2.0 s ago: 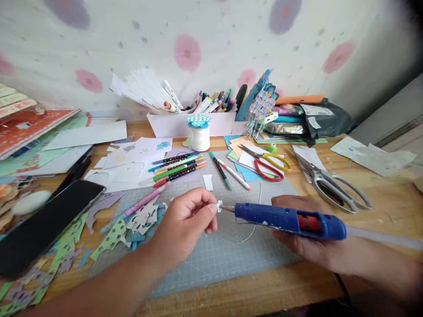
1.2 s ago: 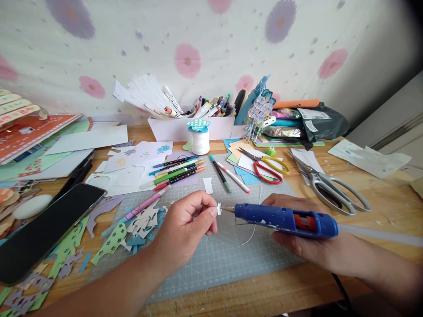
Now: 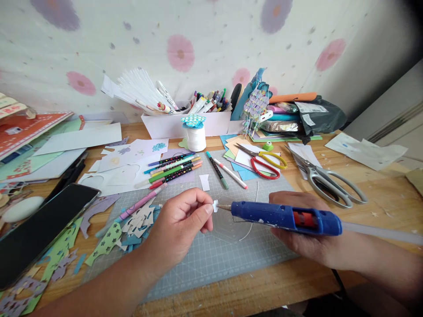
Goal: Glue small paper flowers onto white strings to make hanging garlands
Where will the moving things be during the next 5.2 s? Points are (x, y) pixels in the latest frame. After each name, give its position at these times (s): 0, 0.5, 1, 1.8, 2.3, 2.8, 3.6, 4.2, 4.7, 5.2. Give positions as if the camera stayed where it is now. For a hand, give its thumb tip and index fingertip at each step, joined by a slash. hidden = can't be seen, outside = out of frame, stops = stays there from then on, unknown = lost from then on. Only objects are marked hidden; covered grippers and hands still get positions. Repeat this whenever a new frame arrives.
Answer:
right hand: (276, 230)/(288, 233) (276, 230)/(287, 235) (275, 231)/(289, 235) (278, 234)/(282, 235) (283, 235)/(283, 237) (289, 235)/(287, 238) (285, 238)/(289, 240) (285, 235)/(292, 238) (288, 236)/(290, 238) (287, 239)/(284, 237)

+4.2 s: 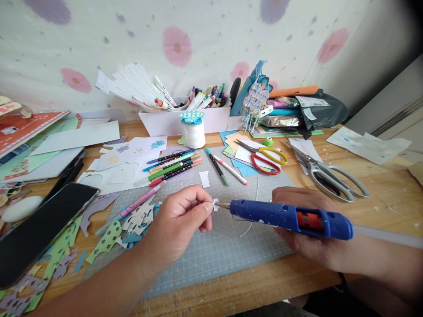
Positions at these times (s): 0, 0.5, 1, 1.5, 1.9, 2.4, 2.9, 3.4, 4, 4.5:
right hand: (285, 231)/(293, 234) (289, 232)/(291, 234) (288, 234)/(285, 233) (288, 232)/(292, 236) (290, 232)/(292, 234) (289, 235)/(283, 234) (291, 234)/(291, 236) (290, 232)/(290, 234) (290, 233)/(290, 235) (286, 230)/(294, 235)

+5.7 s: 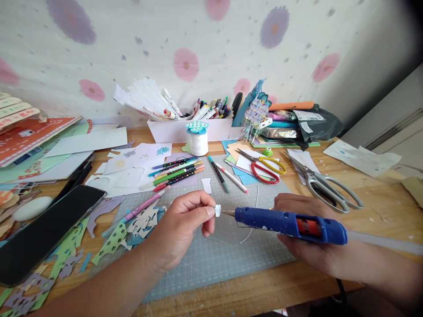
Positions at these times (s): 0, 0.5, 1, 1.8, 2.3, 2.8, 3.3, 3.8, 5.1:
blue hot glue gun: (290, 225) (335, 189) (392, 178) (387, 187) stops
blue paper flower with white back: (217, 210) (212, 202) (214, 200) (213, 198) (216, 203) (219, 207) (223, 212) (227, 215) (223, 214)
white string: (252, 229) (252, 229) (252, 229) (252, 229) (251, 222) (220, 220) (228, 211) stops
left hand: (215, 210)/(214, 217) (211, 202)/(208, 212) (212, 197)/(210, 208) (210, 198)/(210, 209) (214, 201)/(212, 213) (220, 206)/(219, 218) (220, 210)/(219, 219) (223, 214)/(223, 222) (221, 212)/(221, 222)
right hand: (287, 239)/(291, 240) (310, 204)/(298, 191) (364, 184)/(374, 188) (269, 217)/(260, 218) (256, 218)/(259, 225) (228, 218)/(227, 224) (239, 208)/(237, 215) (238, 208)/(236, 214) (237, 210)/(225, 215)

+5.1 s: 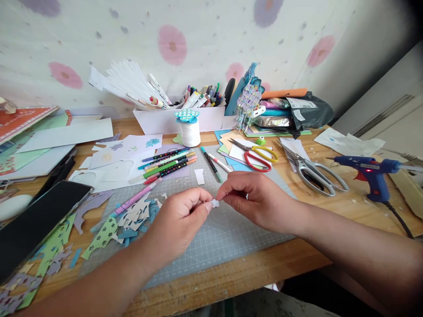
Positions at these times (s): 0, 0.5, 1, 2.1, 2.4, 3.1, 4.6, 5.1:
blue paper flower with white back: (215, 203) (214, 201) (216, 201) (242, 218) (231, 221) (218, 197) (213, 205) (221, 208)
white string: (220, 201) (235, 221) (237, 224) (235, 225) (233, 212) (228, 191) (228, 205) (234, 200)
left hand: (213, 202)/(214, 212) (211, 201)/(213, 210) (213, 205)/(212, 213) (215, 206)/(222, 198) (224, 223)/(231, 230) (212, 201)/(208, 209) (205, 209)/(199, 219) (208, 207)/(210, 215)
right hand: (229, 198)/(217, 204) (220, 203)/(217, 204) (223, 202)/(223, 206) (260, 218)/(247, 225) (247, 219)/(233, 223) (236, 192)/(233, 194) (239, 213)/(239, 220) (253, 192)/(252, 197)

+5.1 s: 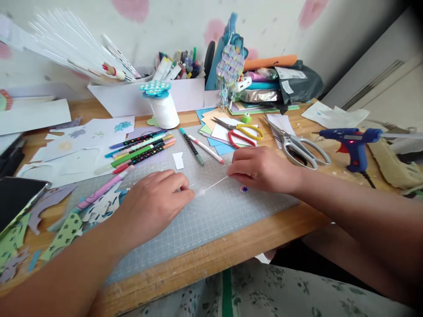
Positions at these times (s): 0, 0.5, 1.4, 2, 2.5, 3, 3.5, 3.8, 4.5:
white string: (215, 183) (220, 181) (220, 181) (210, 193) (221, 193) (217, 181) (215, 183) stops
left hand: (185, 194)/(189, 201) (187, 200)/(194, 202) (193, 200)/(191, 203) (192, 200)/(193, 197) (201, 203)/(197, 196) (197, 193)/(192, 201) (194, 189)/(189, 197) stops
right hand: (234, 173)/(233, 178) (244, 164)/(238, 163) (243, 181)/(235, 179) (211, 186)/(212, 189) (205, 187)/(208, 189) (236, 174)/(230, 177) (251, 181)/(246, 183) (249, 183)/(246, 185) (250, 179)/(251, 183)

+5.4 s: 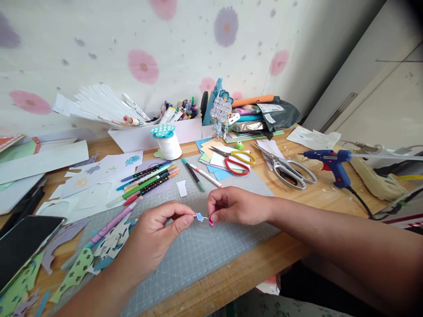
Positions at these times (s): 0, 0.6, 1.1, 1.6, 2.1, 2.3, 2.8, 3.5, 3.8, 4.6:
blue hot glue gun: (332, 161) (332, 161) (332, 161) (332, 161) (332, 161) (332, 161) (332, 161) (337, 161) (335, 157) (248, 205)
blue paper flower with white back: (200, 217) (203, 216) (217, 216) hidden hidden hidden hidden (208, 228) (208, 229) (202, 227)
white string: (206, 217) (210, 205) (208, 241) (211, 212) (200, 209) (211, 221) (212, 234) (219, 224) (218, 227) (209, 221)
pink paper flower with white back: (211, 222) hidden hidden (217, 206) (215, 204) (220, 204) (217, 220) (205, 210) (199, 206) (189, 200)
left hand: (193, 216)/(195, 221) (194, 219)/(198, 226) (190, 201)/(213, 201) (210, 217)/(209, 223) (201, 209)/(201, 217) (209, 219)/(211, 223) (218, 221)/(217, 226) (205, 208)/(203, 213) (200, 205)/(196, 209) (187, 200)/(187, 213)
right hand: (211, 223)/(214, 220) (217, 201)/(217, 206) (233, 227)/(223, 222) (228, 209)/(223, 210) (223, 201)/(218, 205) (228, 202)/(221, 204) (225, 229)/(224, 232) (344, 166)/(343, 168) (325, 166)/(332, 168) (240, 224)/(242, 226)

